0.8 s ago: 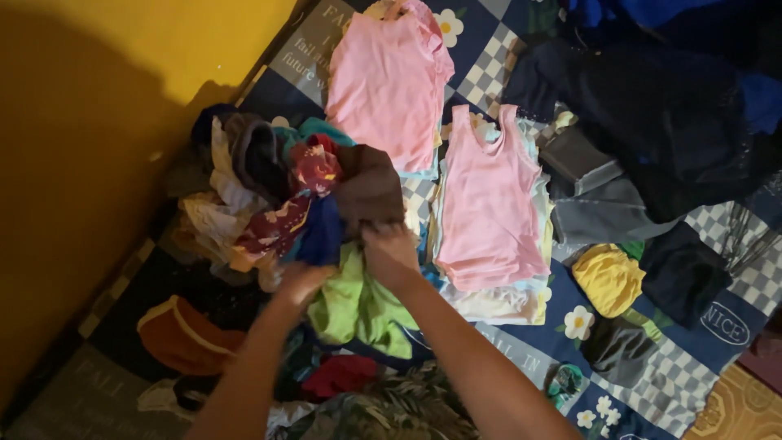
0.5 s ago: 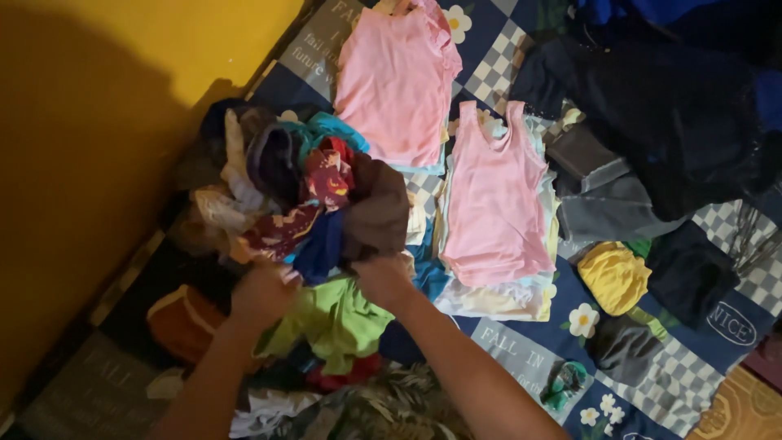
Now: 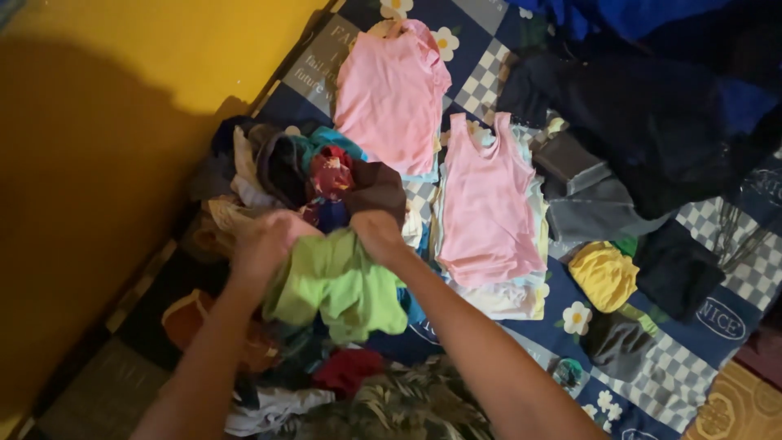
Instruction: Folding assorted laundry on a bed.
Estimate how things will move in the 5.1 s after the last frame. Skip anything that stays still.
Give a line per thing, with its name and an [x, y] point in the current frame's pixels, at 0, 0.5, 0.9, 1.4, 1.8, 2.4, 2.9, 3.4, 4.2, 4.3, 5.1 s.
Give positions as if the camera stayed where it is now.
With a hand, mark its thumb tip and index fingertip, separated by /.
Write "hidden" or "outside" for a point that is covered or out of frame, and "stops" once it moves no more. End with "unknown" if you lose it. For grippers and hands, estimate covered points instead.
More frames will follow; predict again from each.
pink tank top: [285, 230] [297, 332] hidden hidden hidden hidden outside [388, 77] [389, 83] [383, 86] [383, 125]
lime green garment: [334, 284] [280, 433] stops
bundle of mixed clothes: [305, 183] [305, 183] [305, 183] [305, 183] [305, 183] [305, 183] [305, 183] [305, 183] [305, 183] [305, 183] [251, 332]
left hand: [290, 222]/[297, 234] [264, 198]/[276, 210] unknown
right hand: [354, 221]/[357, 234] [356, 310]/[342, 256] [547, 256]/[543, 204] unknown

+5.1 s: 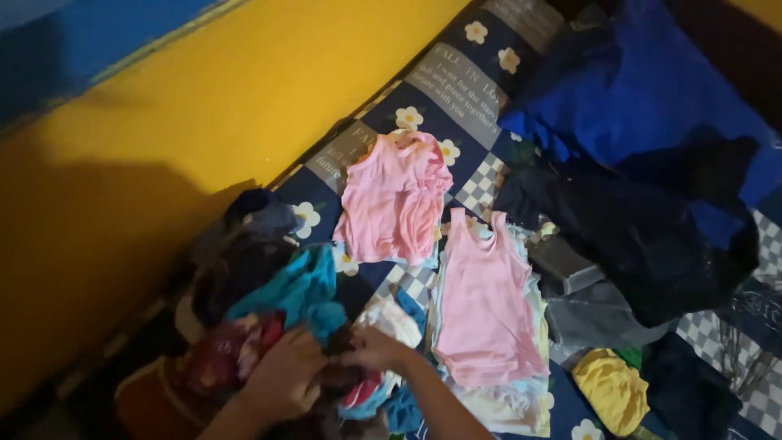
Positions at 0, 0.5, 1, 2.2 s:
bundle of mixed clothes: [271, 336] [296, 302] [330, 300] [396, 255]
left hand: [319, 383]/[319, 360] [308, 330]/[279, 309] [311, 353]/[311, 324] [313, 296]/[309, 278]
right hand: [341, 355]/[344, 344] [304, 308]/[347, 280] [362, 315]/[362, 307] [460, 282]/[442, 261]

